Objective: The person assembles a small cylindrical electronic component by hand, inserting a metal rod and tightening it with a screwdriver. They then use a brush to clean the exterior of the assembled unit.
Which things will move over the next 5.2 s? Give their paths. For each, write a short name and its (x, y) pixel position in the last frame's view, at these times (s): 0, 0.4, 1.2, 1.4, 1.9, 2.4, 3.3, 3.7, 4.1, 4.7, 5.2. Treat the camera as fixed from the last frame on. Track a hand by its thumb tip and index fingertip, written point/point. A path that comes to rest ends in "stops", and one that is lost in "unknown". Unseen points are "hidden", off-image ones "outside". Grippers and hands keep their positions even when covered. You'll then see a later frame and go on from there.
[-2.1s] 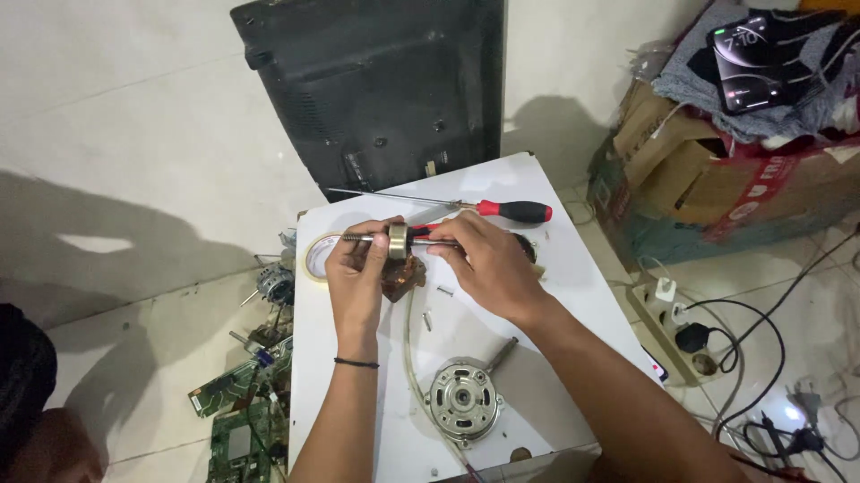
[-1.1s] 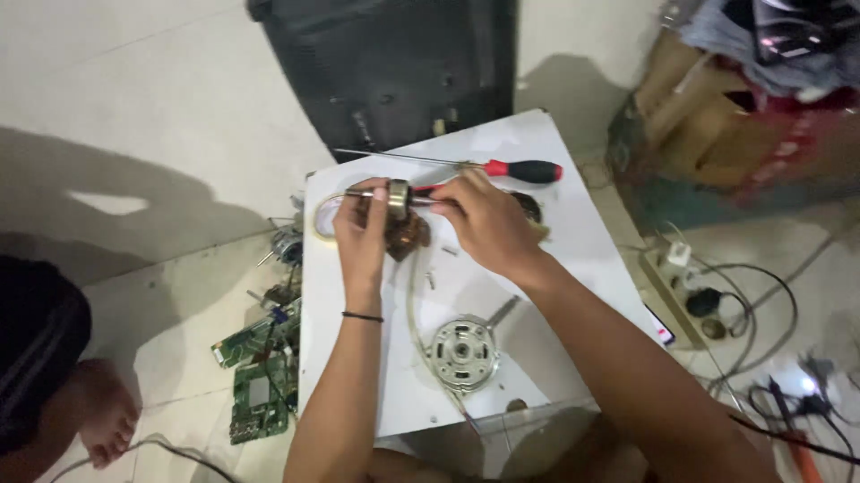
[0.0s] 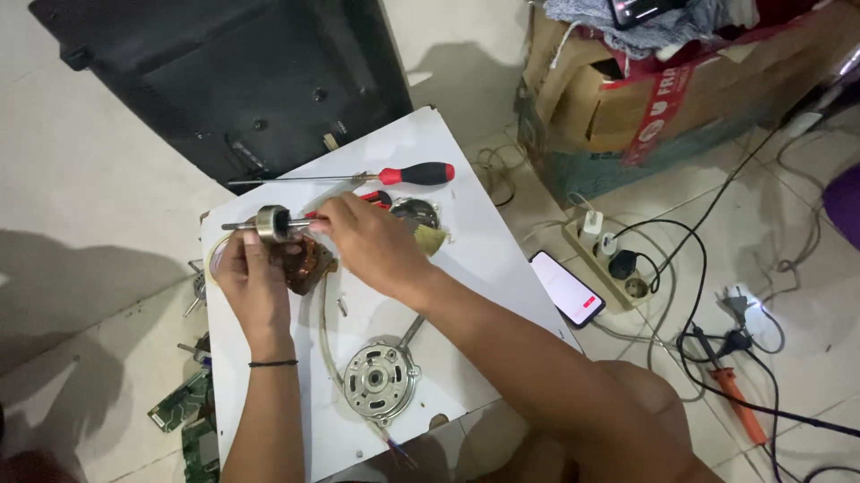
metal rotor with shaft: (273, 224) (263, 241) (342, 165) (338, 162) (340, 131) (329, 158) (276, 236) (281, 235) (272, 245) (270, 248) (237, 250)
motor end cover with side post: (378, 380) (378, 380) (378, 380) (378, 380) (380, 357) (260, 226) (268, 233) (279, 232) (278, 233) (282, 232) (259, 241)
left hand: (250, 233)/(272, 233) (249, 248)/(256, 235) (313, 282)/(274, 239) (332, 297)/(286, 244) (369, 413)/(345, 319) (187, 236)/(236, 222) (196, 240)/(230, 214) (230, 234)/(241, 216) (246, 244)/(223, 223) (249, 248)/(239, 226) (204, 249)/(202, 232)
right hand: (314, 227)/(329, 215) (303, 251)/(307, 228) (355, 190)/(352, 196) (349, 190)/(353, 189) (330, 154)/(343, 138) (321, 175)/(331, 154) (283, 262)/(270, 211) (289, 261)/(280, 213) (277, 271)/(268, 215) (278, 270)/(266, 222) (286, 258)/(285, 241)

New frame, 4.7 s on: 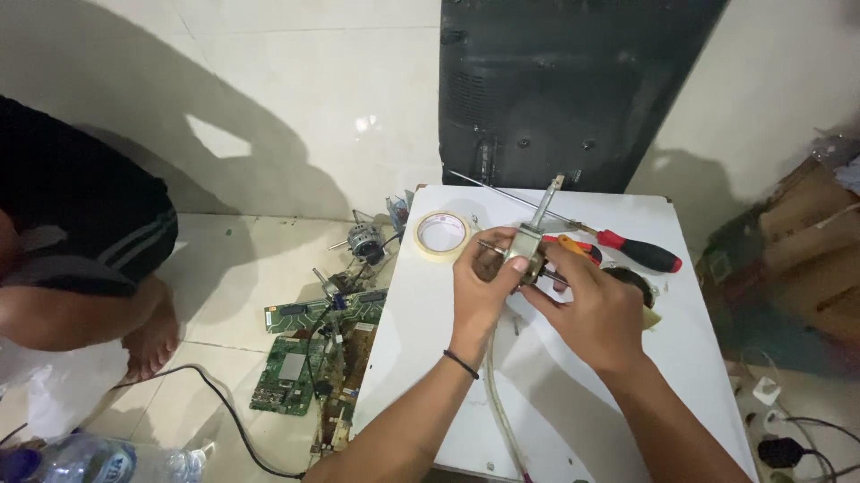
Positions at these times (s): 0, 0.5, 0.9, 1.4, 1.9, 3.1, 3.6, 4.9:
metal rotor with shaft: (535, 267) (506, 252) (507, 255) (494, 251) (498, 249) (507, 250) (483, 242) (486, 246)
motor end cover with side post: (523, 252) (491, 245) (494, 246) (483, 242) (485, 240) (496, 243) (470, 239) (475, 241)
left hand: (523, 258)/(515, 234) (476, 235)/(473, 218) (482, 236)/(478, 217) (461, 228)/(465, 216) (467, 230)/(466, 212) (492, 243)/(476, 212) (446, 227)/(459, 213) (449, 228)/(456, 220)
right hand: (525, 288)/(551, 247) (543, 284)/(550, 269) (539, 279)/(551, 268) (540, 283)/(555, 261) (539, 284)/(558, 254) (555, 276)/(561, 263) (600, 241)/(596, 242) (553, 292)/(580, 290)

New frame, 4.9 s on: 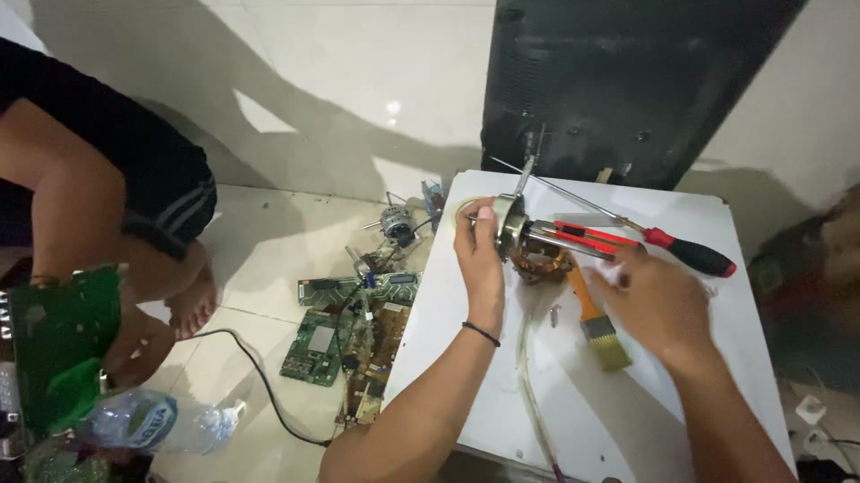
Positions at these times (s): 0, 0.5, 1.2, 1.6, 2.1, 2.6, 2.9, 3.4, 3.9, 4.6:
metal rotor with shaft: (521, 231) (520, 232) (510, 224) (498, 223) (501, 214) (483, 224) (493, 227) (529, 231) (555, 233) (557, 240)
motor end cover with side post: (508, 225) (508, 229) (499, 223) (488, 223) (492, 214) (474, 225) (487, 228) (518, 231) (540, 230) (542, 237)
round silver motor end cover: hidden (659, 252) (663, 258) (642, 278) (618, 301) stops
copper-wound stator with cable: (542, 258) (542, 258) (542, 258) (542, 258) (542, 258) (533, 263) (528, 257) (666, 235) (616, 236) (584, 244)
left hand: (484, 211)/(491, 203) (483, 215)/(482, 206) (466, 216)/(483, 207) (455, 213)/(488, 209) (456, 205)/(478, 216) (440, 218)/(465, 222) (453, 222)/(475, 217) (490, 216)/(511, 200) (527, 223)/(536, 198) (529, 226)/(541, 201)
right hand: (588, 281)/(616, 281) (634, 251)/(663, 221) (663, 236)/(667, 232) (644, 247)/(641, 251) (573, 255)/(584, 248) (535, 283)/(544, 241) (530, 264)/(552, 244) (692, 225)/(666, 196) (613, 242)/(623, 197) (577, 275)/(596, 221)

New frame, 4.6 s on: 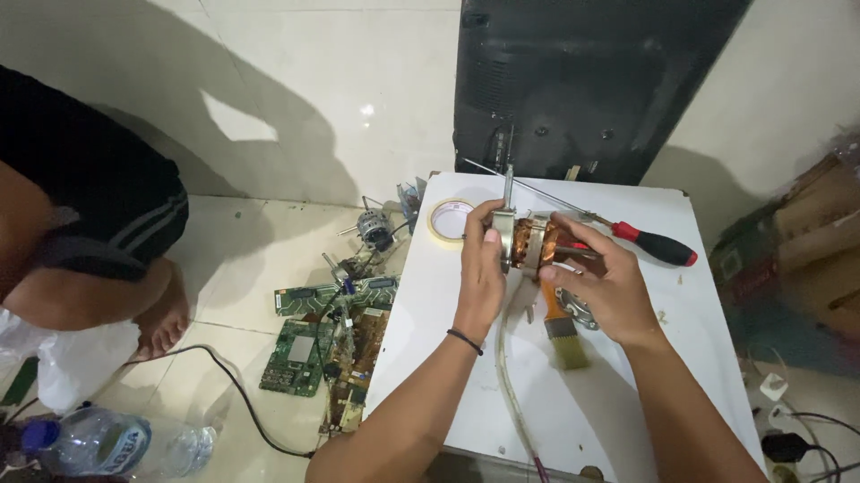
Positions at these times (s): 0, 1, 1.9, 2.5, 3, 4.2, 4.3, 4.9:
metal rotor with shaft: (517, 241) hidden (468, 225) (498, 235) (516, 239) (558, 251) (557, 255) (557, 262)
motor end cover with side post: (503, 239) (505, 239) (458, 224) (487, 234) (499, 238) (505, 241) stops
copper-wound stator with cable: (535, 246) (566, 246) (602, 222) (625, 229) (557, 237) (519, 243) stops
left hand: (489, 229)/(500, 203) (497, 222)/(509, 195) (433, 211)/(456, 188) (460, 220)/(485, 204) (482, 225)/(499, 202) (481, 222)/(517, 207) (482, 223)/(516, 204) (486, 227)/(518, 199)
right hand: (539, 275)/(556, 221) (540, 287)/(561, 218) (563, 262)/(598, 205) (612, 230)/(606, 207) (546, 264)/(583, 207) (521, 282)/(538, 220) (522, 280)/(539, 218) (520, 293)/(543, 219)

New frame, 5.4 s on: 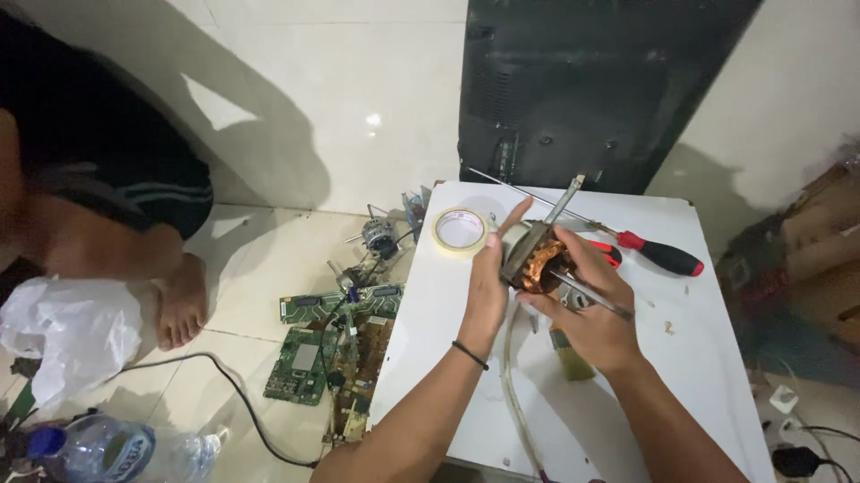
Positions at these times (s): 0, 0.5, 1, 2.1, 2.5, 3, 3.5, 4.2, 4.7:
metal rotor with shaft: (558, 274) (568, 301) (548, 282) (530, 244) stops
motor end cover with side post: (517, 246) (549, 246) (533, 233) (476, 234) stops
round silver motor end cover: (624, 306) (624, 306) (624, 306) (625, 248) (565, 259) (568, 256) (576, 255) (600, 254) (578, 263)
copper-wound stator with cable: (537, 262) (555, 268) (538, 250) (499, 235) stops
left hand: (490, 229)/(531, 204) (578, 291)/(552, 228) (537, 252)/(522, 221) (494, 225)/(483, 213) (498, 224)/(474, 205) stops
right hand: (524, 301)/(558, 231) (549, 288)/(601, 245) (548, 284)/(575, 218) (594, 278)/(628, 215) (550, 291)/(581, 210) (545, 282)/(591, 214) (548, 275)/(596, 214) (564, 269)/(621, 211) (542, 283)/(586, 222)

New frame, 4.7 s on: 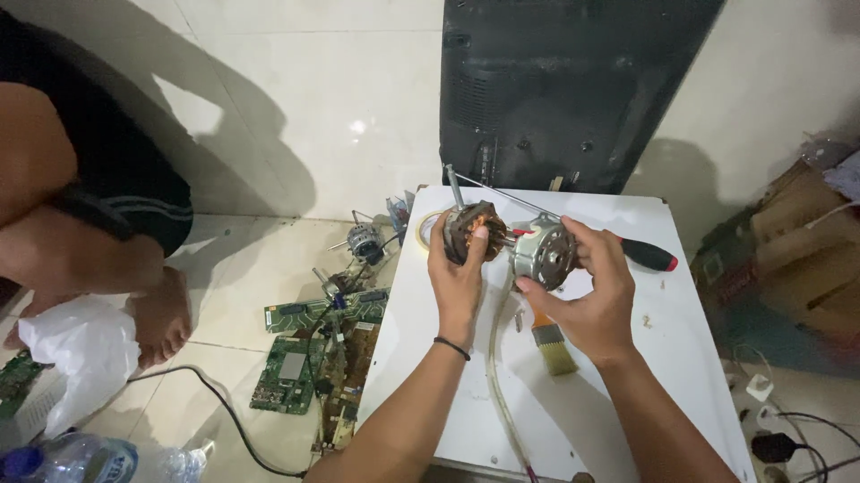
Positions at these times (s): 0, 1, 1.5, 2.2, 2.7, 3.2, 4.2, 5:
metal rotor with shaft: (508, 241) (512, 245) (515, 246) (543, 258) (563, 267) (571, 261) (546, 267) (546, 266)
motor end cover with side post: (458, 233) (461, 236) (464, 238) (467, 239) (500, 241) (503, 237) (485, 259) (480, 260)
round silver motor end cover: (546, 254) (553, 248) (560, 245) (541, 251) (537, 248) (536, 243) (514, 262) (514, 262)
copper-wound stator with cable: (480, 232) (482, 236) (485, 237) (490, 238) (515, 243) (517, 239) (494, 262) (491, 262)
left hand: (483, 229)/(460, 210) (489, 231)/(464, 213) (488, 230)/(465, 216) (494, 233)/(469, 217) (514, 252)/(499, 217) (496, 245)/(498, 214) (469, 243)/(493, 231) (463, 241)/(486, 231)
right hand: (523, 281)/(562, 220) (532, 274)/(569, 213) (537, 271)/(578, 214) (523, 282)/(559, 220) (517, 284)/(553, 227) (522, 274)/(560, 219) (513, 296)/(529, 231) (515, 289)/(527, 232)

